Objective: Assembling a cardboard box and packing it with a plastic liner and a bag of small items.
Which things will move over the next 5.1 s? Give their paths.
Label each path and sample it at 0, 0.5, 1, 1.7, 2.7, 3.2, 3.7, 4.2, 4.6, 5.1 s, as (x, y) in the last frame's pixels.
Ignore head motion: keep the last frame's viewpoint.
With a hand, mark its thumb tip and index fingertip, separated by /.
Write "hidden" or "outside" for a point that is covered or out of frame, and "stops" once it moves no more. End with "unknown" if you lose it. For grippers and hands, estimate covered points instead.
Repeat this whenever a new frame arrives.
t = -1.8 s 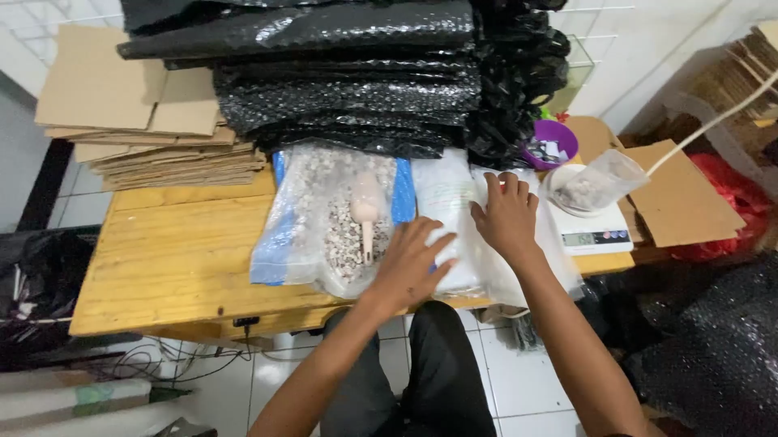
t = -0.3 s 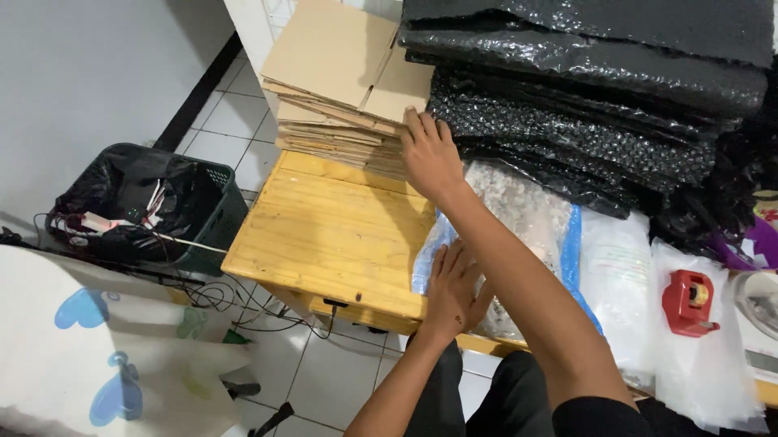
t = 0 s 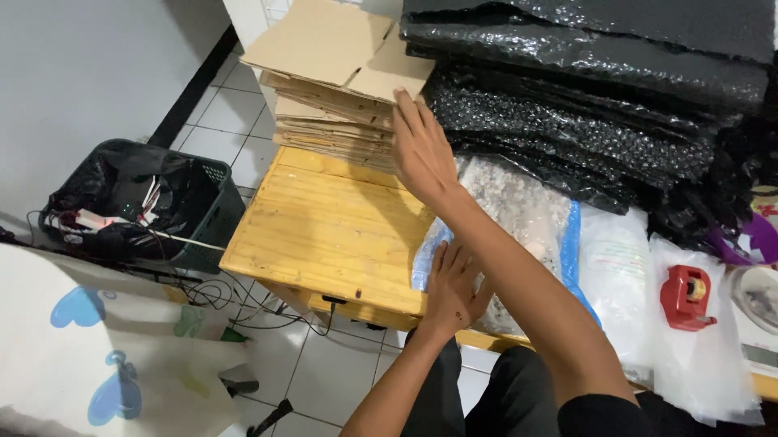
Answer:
small brown cardboard box: (338, 51) (348, 182) (680, 303) outside outside outside outside outside outside outside
left hand: (496, 273)/(496, 253) (495, 273)/(493, 253) (491, 275)/(487, 258) (536, 277)/(544, 258) (681, 298)/(634, 249) (653, 302)/(618, 244) (649, 305)/(655, 268) (641, 247)/(633, 203) (637, 259)/(634, 205) (656, 269)/(656, 184)
right hand: (401, 137)/(394, 108) (418, 201)/(419, 168) (719, 265)/(727, 264) outside (676, 339)/(678, 319) (702, 341)/(701, 294) (700, 345)/(669, 312) (755, 372)/(753, 355) (722, 371)/(706, 335) (736, 330)/(712, 290)

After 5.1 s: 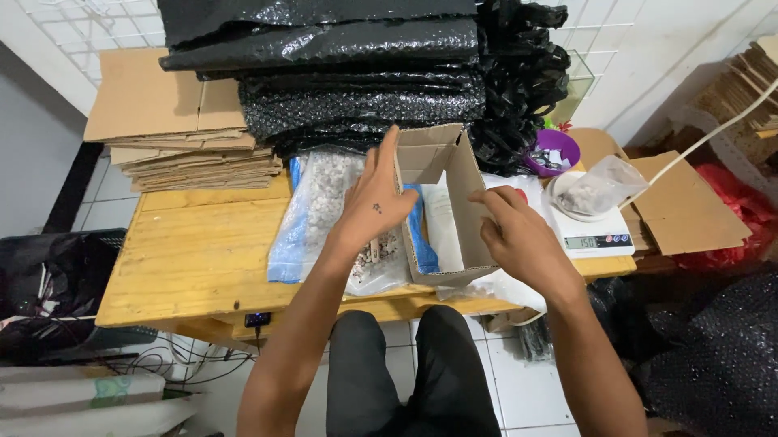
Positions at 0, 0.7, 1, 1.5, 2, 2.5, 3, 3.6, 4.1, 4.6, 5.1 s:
left hand: (410, 195)/(395, 129) (439, 193)/(439, 150) (455, 182)/(440, 150) (435, 145)/(436, 151) (434, 145)/(440, 138) (439, 173)/(448, 164) (442, 178)/(456, 156) (444, 185)/(453, 170) (459, 257)/(450, 249) (453, 265)/(431, 278) (439, 251)/(447, 247)
right hand: (486, 223)/(471, 199) (489, 227)/(490, 170) (488, 223)/(483, 176) (493, 227)/(474, 189) (472, 245)/(456, 205) (466, 269)/(455, 217) (463, 255)/(460, 208) (466, 257)/(458, 212) (467, 266)/(462, 216) (481, 247)/(471, 209) (473, 248)/(460, 211)

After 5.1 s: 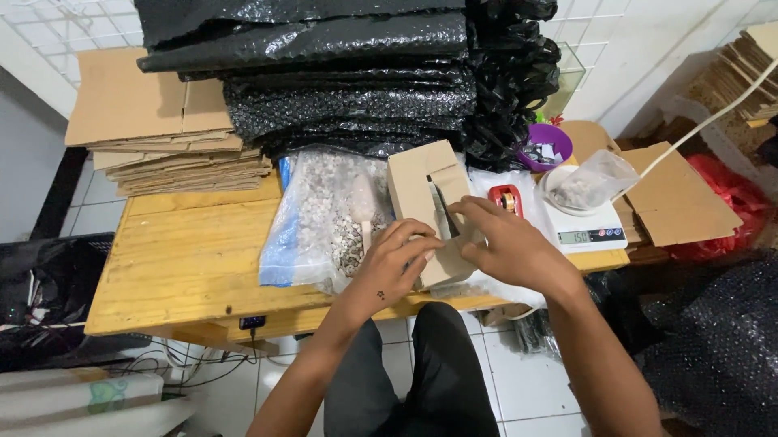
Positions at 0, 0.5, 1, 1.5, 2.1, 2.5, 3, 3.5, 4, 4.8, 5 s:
small brown cardboard box: (434, 215) (428, 215) (434, 214) (434, 213) (435, 214) (431, 215) (454, 199) (441, 197) (429, 211) (425, 218) (426, 218)
left hand: (432, 252)/(440, 247) (431, 238)/(404, 195) (434, 229)/(406, 189) (446, 253)/(439, 227) (461, 278)/(447, 236) (429, 240)/(391, 196) (435, 252)/(399, 182) (367, 215)/(378, 184) (414, 221)/(385, 196) (384, 232)/(377, 220) (415, 232)/(386, 224)
right hand: (466, 248)/(453, 211) (454, 235)/(452, 201) (432, 201)/(460, 168) (448, 162)/(459, 136) (440, 152)/(439, 143) (449, 161)/(453, 167) (495, 172)/(483, 154) (501, 204)/(487, 190) (466, 199)/(459, 192) (466, 221)/(471, 198) (452, 223)/(470, 200)

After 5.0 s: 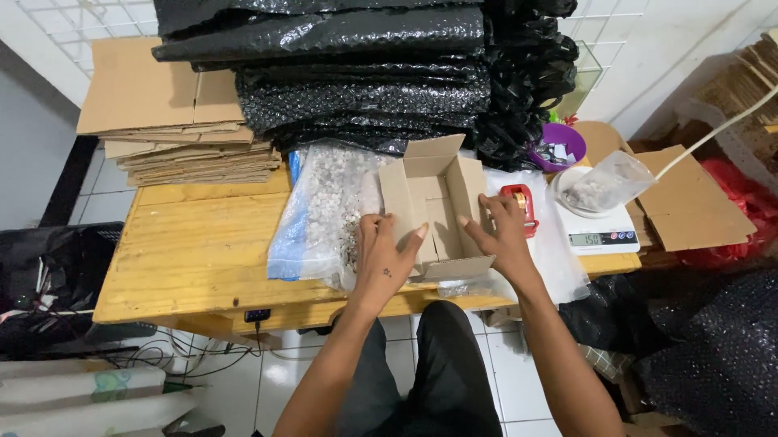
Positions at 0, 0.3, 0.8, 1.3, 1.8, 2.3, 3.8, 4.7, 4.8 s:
small brown cardboard box: (436, 216) (437, 215) (439, 216) (433, 218) (438, 224) (438, 224) (454, 224) (457, 212) (456, 212)
left hand: (425, 230)/(395, 220) (423, 228)/(400, 212) (404, 225)/(397, 206) (419, 231)/(406, 208) (461, 302)/(440, 253) (439, 293)/(434, 281) (458, 285)/(446, 276) (475, 289)/(455, 276) (475, 289)/(454, 276)
right hand: (463, 222)/(481, 199) (467, 226)/(473, 197) (476, 227)/(471, 194) (468, 223)/(473, 189) (444, 188)/(435, 147) (433, 178)/(433, 158) (442, 171)/(439, 164) (538, 28)/(540, 10) (539, 28)/(542, 9)

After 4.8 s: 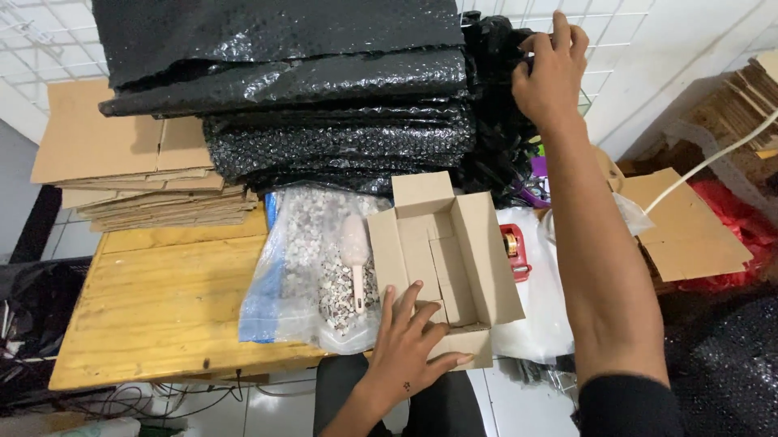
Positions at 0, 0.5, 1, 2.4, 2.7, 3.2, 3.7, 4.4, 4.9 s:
small brown cardboard box: (442, 265) (443, 265) (445, 268) (443, 287) stops
black plastic bag: (508, 55) (511, 44) (539, 57) (456, 282) (456, 274) (456, 256) (457, 252) (461, 251) (454, 251)
left hand: (464, 354)/(442, 335) (463, 353)/(440, 336) (469, 356)/(457, 324) (345, 263)/(352, 274) (343, 253)/(349, 263) (361, 227)/(358, 228) (377, 219)/(373, 217) (392, 249)/(373, 226) (382, 289)/(399, 264)
right hand: (524, 66)/(526, 46) (553, 19)/outside outside (567, 207)/(560, 197) (582, 212)/(575, 200) (563, 205)/(561, 193) (426, 325)/(440, 292) (429, 300)/(427, 296) (437, 298)/(453, 263)

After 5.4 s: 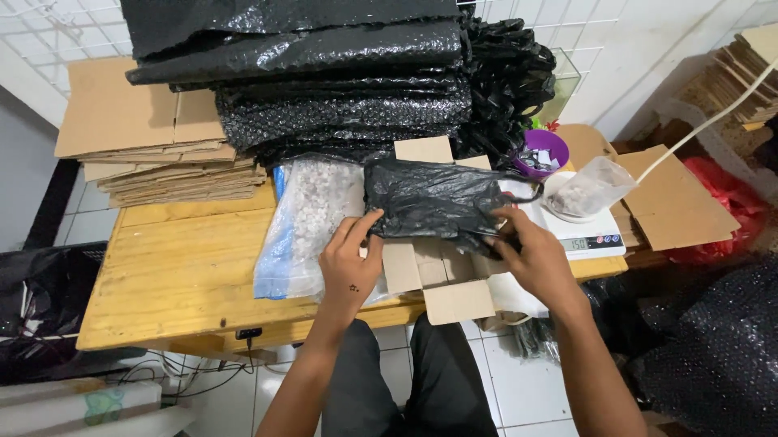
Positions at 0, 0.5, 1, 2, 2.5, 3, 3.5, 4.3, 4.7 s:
black plastic bag: (442, 203) (439, 203) (442, 202) (465, 223) (467, 219) (499, 212) (490, 209) (474, 217) (471, 218)
left hand: (368, 234)/(382, 214) (344, 230)/(362, 210) (356, 238)/(374, 217) (392, 255)/(395, 236) (408, 259)/(403, 237) (438, 264)/(431, 255) (439, 258)/(433, 237) (439, 255)/(442, 233) (431, 251)/(437, 230)
right hand: (495, 248)/(493, 213) (521, 224)/(515, 206) (512, 229)/(508, 214) (410, 173)/(412, 162) (412, 165)/(411, 156) (441, 241)/(439, 214) (447, 221)/(436, 203) (475, 213)/(496, 180) (484, 218)/(501, 191)

